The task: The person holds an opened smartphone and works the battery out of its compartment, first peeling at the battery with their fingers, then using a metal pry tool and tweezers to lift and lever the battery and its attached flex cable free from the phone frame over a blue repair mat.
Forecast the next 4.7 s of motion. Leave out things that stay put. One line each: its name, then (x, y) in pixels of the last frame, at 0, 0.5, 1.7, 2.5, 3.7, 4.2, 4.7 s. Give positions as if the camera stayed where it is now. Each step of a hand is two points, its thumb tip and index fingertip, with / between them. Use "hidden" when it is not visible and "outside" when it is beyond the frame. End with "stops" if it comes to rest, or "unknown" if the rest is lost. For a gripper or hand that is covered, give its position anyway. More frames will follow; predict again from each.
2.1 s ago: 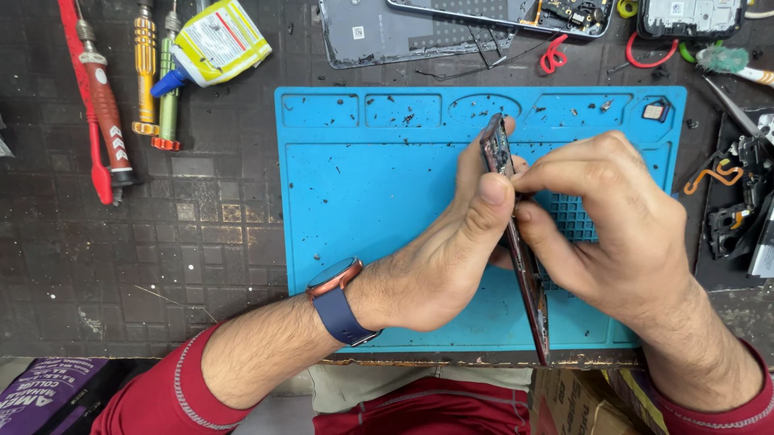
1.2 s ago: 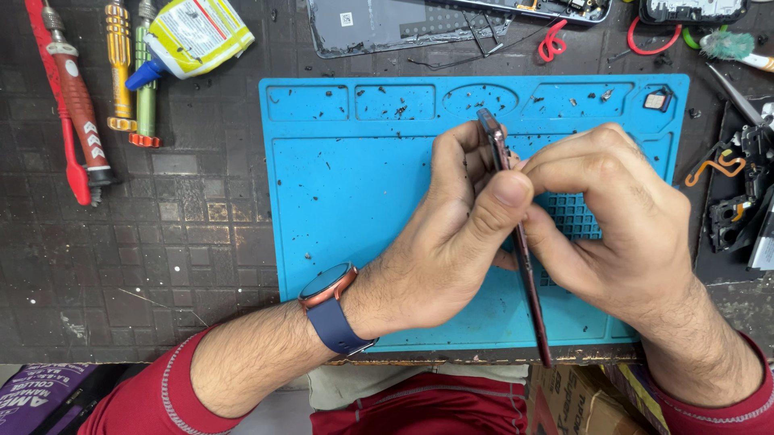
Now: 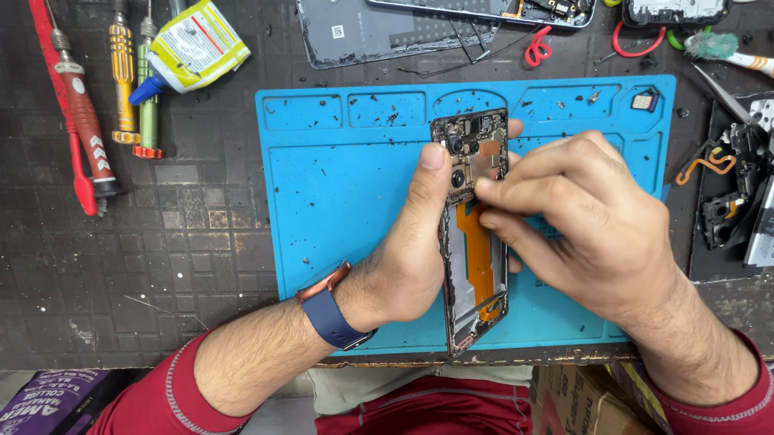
opened smartphone: (474, 230) (481, 234) (479, 232) (475, 240) (482, 244) (475, 234) (477, 235)
orange flex cable: (479, 251) (481, 258) (482, 262) (482, 264) (486, 269) (479, 257) (481, 258)
left hand: (423, 149)/(520, 131) (441, 172)/(510, 140) (442, 154)/(517, 135) (427, 128)/(538, 135) (449, 137)/(540, 148) (431, 130)/(536, 143) (441, 131)/(540, 144)
right hand: (487, 219)/(495, 189) (500, 214)/(499, 196) (478, 223)/(487, 214) (493, 229)/(487, 196) (509, 229)/(500, 209) (501, 233)/(490, 200) (498, 234)/(501, 212)

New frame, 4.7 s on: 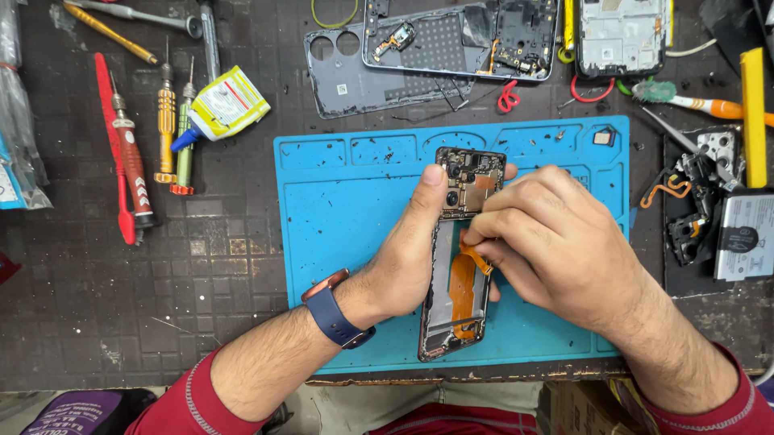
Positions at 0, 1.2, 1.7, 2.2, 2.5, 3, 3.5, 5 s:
opened smartphone: (461, 253) (453, 235) (456, 235) (454, 235) (452, 232) (385, 193) stops
orange flex cable: (466, 273) (469, 274) (490, 275) (494, 274) (477, 273) (438, 228) (445, 235) (437, 227)
left hand: (425, 167)/(511, 175) (410, 152)/(496, 159) (412, 158)/(491, 156) (409, 156)/(492, 159) (401, 149)/(499, 155) (287, 180)/(381, 111) (293, 208)/(377, 114) (300, 165)/(388, 119)
right hand: (480, 252)/(479, 232) (489, 270)/(469, 236) (508, 281)/(477, 261) (504, 275)/(476, 260) (482, 283)/(450, 250) (497, 240)/(496, 221) (487, 249)/(485, 227) (489, 261)/(478, 242)

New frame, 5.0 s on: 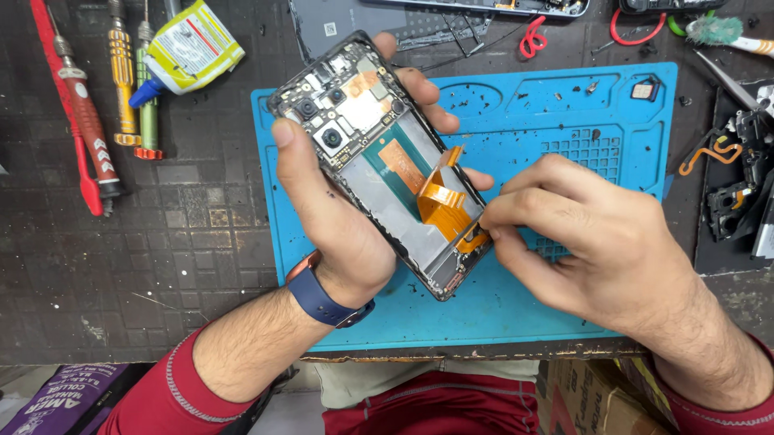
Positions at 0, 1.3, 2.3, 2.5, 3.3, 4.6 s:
opened smartphone: (385, 163) (391, 166) (400, 169) (397, 168) (386, 171) (390, 166)
orange flex cable: (443, 201) (443, 202) (454, 213) (461, 217) (468, 220) (445, 231)
left hand: (273, 124)/(385, 65) (286, 100)/(410, 64) (291, 104)/(419, 74) (293, 127)/(414, 77) (282, 192)/(398, 66) (256, 118)/(414, 57)
right hand: (501, 238)/(490, 217) (508, 250)/(493, 234) (495, 262)/(497, 221) (492, 252)/(504, 218) (503, 240)/(512, 207) (520, 260)/(526, 222)

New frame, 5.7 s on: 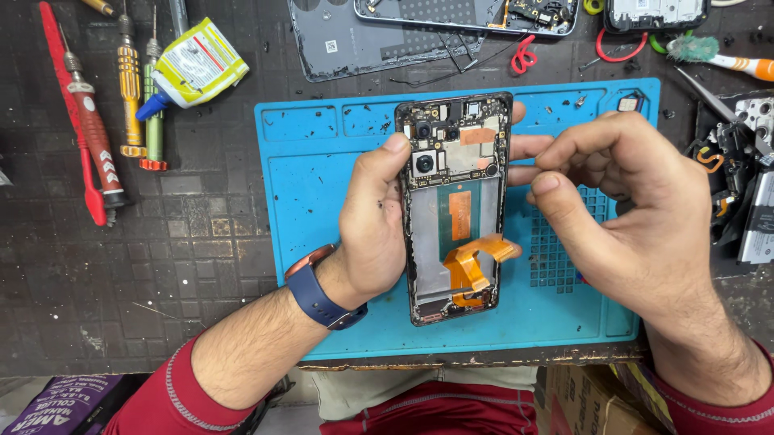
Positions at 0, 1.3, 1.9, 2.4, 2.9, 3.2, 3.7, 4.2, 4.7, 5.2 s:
opened smartphone: (453, 207) (470, 216) (471, 219) (476, 224) (475, 223) (477, 228) (475, 226) (479, 231) (474, 227) (475, 225)
orange flex cable: (472, 260) (490, 266) (501, 267) (500, 272) (500, 271) (501, 277) (499, 274) (503, 279) (498, 274) (501, 269)
left hand: (399, 126)/(512, 101) (426, 163)/(514, 144) (413, 155)/(521, 138) (421, 164)/(527, 159) (422, 159)/(523, 166) (430, 169)/(525, 173) (430, 165)/(517, 162) (439, 170)/(526, 165) (429, 162)/(519, 159) (431, 164)/(517, 148)
right hand: (540, 176)/(557, 162) (567, 166)/(548, 144) (561, 178)/(531, 142) (562, 157)/(534, 150) (548, 172)/(543, 144) (544, 177)/(548, 152) (535, 173)/(543, 145) (539, 173)/(551, 160) (535, 165)/(562, 138) (530, 163)/(546, 146)

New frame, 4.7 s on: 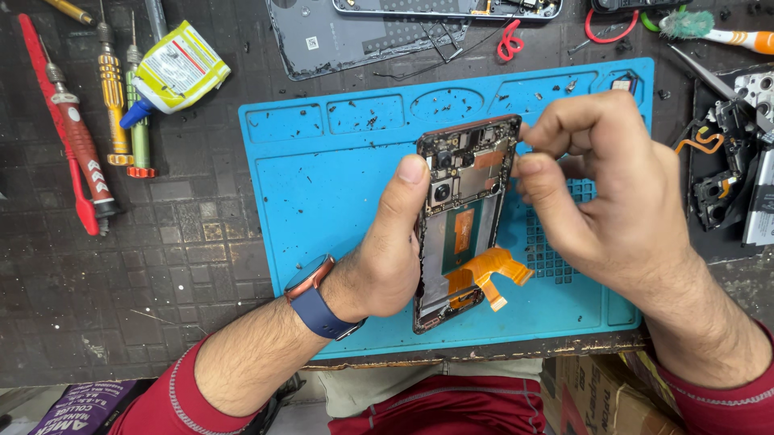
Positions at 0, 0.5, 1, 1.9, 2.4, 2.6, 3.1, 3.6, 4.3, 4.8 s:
opened smartphone: (462, 221) (462, 219) (463, 219) (449, 207) (450, 208) (449, 213) (445, 211) (441, 204) (442, 199) (450, 201)
orange flex cable: (489, 267) (490, 263) (488, 264) (476, 254) (484, 252) (489, 249) (488, 242) (494, 245) (486, 234) (478, 249)
thin black antenna cable: hidden hidden hidden (518, 171) hidden hidden hidden (523, 232) (515, 211) (515, 211)
left hand: (412, 157)/(507, 149) (412, 158)/(504, 138) (416, 158)/(504, 158) (387, 125)/(490, 114) (398, 145)/(487, 126) (406, 152)/(477, 121) (408, 173)/(466, 118) (392, 156)/(468, 116) (398, 143)/(470, 108) (393, 132)/(484, 116)
right hand: (521, 154)/(547, 125) (516, 152)/(530, 134) (524, 149)/(539, 146) (542, 146)/(551, 160) (491, 188)/(503, 162) (491, 186)/(503, 167) (513, 195)/(516, 190) (546, 222)/(553, 225) (572, 164)/(560, 161) (520, 160)/(514, 148)

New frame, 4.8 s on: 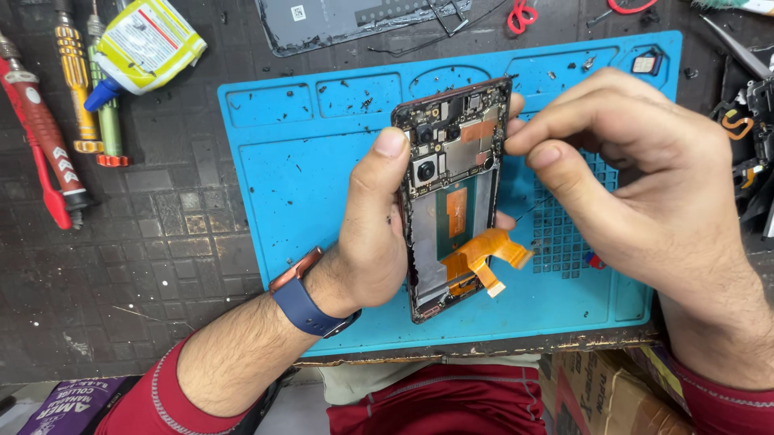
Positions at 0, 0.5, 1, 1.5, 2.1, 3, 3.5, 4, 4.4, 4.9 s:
opened smartphone: (453, 196) (451, 197) (455, 208) (454, 205) (457, 211) (458, 214) (452, 206) (446, 202) (443, 198) (405, 173)
orange flex cable: (484, 249) (483, 250) (486, 259) (484, 256) (489, 261) (491, 261) (486, 254) (483, 248) (482, 246) (453, 233)
thin white antenna cable: hidden hidden hidden hidden hidden hidden (505, 195) (531, 225) (499, 206) (473, 182)
left hand: (390, 118)/(493, 99) (393, 123)/(491, 102) (400, 140)/(507, 124) (394, 137)/(500, 123) (403, 144)/(504, 136) (411, 148)/(501, 136) (398, 137)/(500, 121) (389, 131)/(491, 107) (376, 118)/(484, 103) (285, 111)/(429, 85)
right hand: (533, 150)/(527, 135) (525, 156)/(512, 141) (517, 163)/(511, 156) (516, 168)/(522, 149) (503, 179)/(522, 159) (506, 176)/(520, 156) (521, 182)/(542, 172) (547, 199)/(565, 186) (558, 174)/(589, 134) (531, 220)/(523, 192)

